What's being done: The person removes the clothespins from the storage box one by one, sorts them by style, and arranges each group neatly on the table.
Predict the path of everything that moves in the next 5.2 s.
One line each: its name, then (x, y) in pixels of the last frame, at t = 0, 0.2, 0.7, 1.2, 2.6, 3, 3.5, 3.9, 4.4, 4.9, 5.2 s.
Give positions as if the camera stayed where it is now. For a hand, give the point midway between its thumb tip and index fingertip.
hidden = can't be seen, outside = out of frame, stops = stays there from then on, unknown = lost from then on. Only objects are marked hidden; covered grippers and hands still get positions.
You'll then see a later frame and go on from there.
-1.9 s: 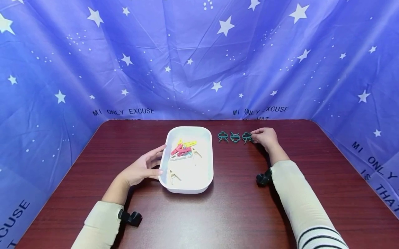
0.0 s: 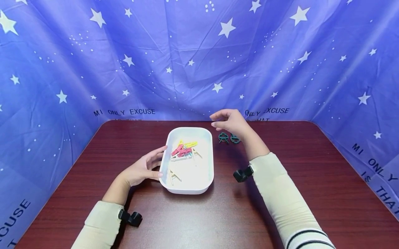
pink clothespin: (185, 151) (185, 151) (185, 151) (185, 151) (183, 147) (182, 144) (190, 140) (201, 138) (213, 139) (222, 142) (225, 145)
right hand: (214, 122) (208, 124) (196, 132) (189, 139) (185, 150) (185, 144) (192, 137) (202, 134) (215, 134) (226, 137) (229, 139)

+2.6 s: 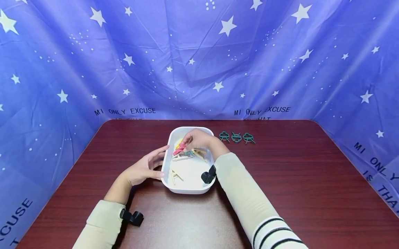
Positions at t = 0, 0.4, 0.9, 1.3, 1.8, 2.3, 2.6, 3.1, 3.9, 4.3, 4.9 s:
pink clothespin: (183, 147) (183, 143) (191, 139) (202, 138) (214, 138) (223, 141) (225, 144) (228, 149) stops
right hand: (186, 149) (186, 143) (193, 136) (203, 134) (216, 133) (227, 136) (230, 138) (233, 144) (233, 147) (233, 146) (228, 136)

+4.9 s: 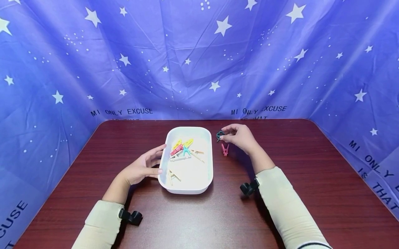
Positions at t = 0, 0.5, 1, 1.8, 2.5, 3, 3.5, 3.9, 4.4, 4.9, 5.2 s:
pink clothespin: (177, 149) (177, 149) (177, 149) (177, 149) (177, 149) (177, 150) (176, 150) (175, 146) (176, 141) (183, 137) (188, 136)
right hand: (225, 135) (216, 131) (204, 129) (190, 130) (185, 141) (183, 148) (182, 148) (180, 142) (181, 136) (188, 132) (193, 130)

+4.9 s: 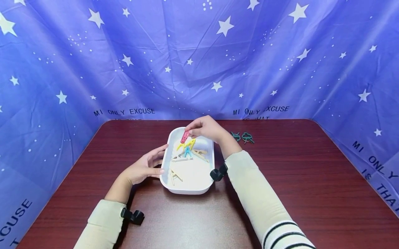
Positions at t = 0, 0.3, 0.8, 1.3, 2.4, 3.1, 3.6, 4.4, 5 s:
pink clothespin: (185, 137) (190, 136) (202, 136) (216, 141) (235, 150) stops
right hand: (190, 132) (195, 130) (208, 130) (221, 134) (241, 145) (240, 147) (240, 146) (236, 137) (224, 131)

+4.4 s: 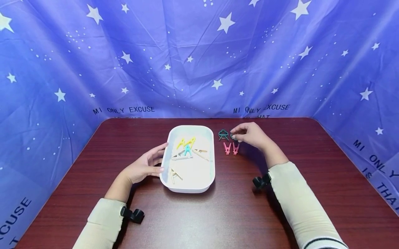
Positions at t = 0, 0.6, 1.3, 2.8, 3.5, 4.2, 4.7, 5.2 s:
yellow clothespin: (181, 143) (181, 143) (181, 143) (181, 143) (181, 146) (180, 147) (178, 142) (182, 134)
right hand: (236, 136) (224, 129) (206, 129) (185, 140) (187, 145) (186, 147) (184, 142) (190, 134)

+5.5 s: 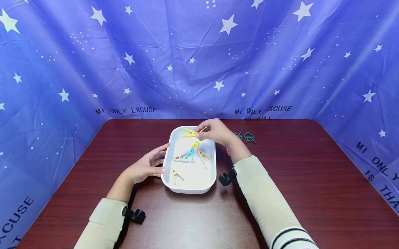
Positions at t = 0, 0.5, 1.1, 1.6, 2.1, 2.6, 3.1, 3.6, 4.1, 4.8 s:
yellow clothespin: (191, 133) (208, 131) (226, 135) (239, 138) (248, 144) (249, 148) (248, 151) stops
right hand: (198, 135) (214, 135) (234, 138) (247, 142) (256, 148) (257, 152) (256, 155) (253, 155) (251, 153) (251, 148)

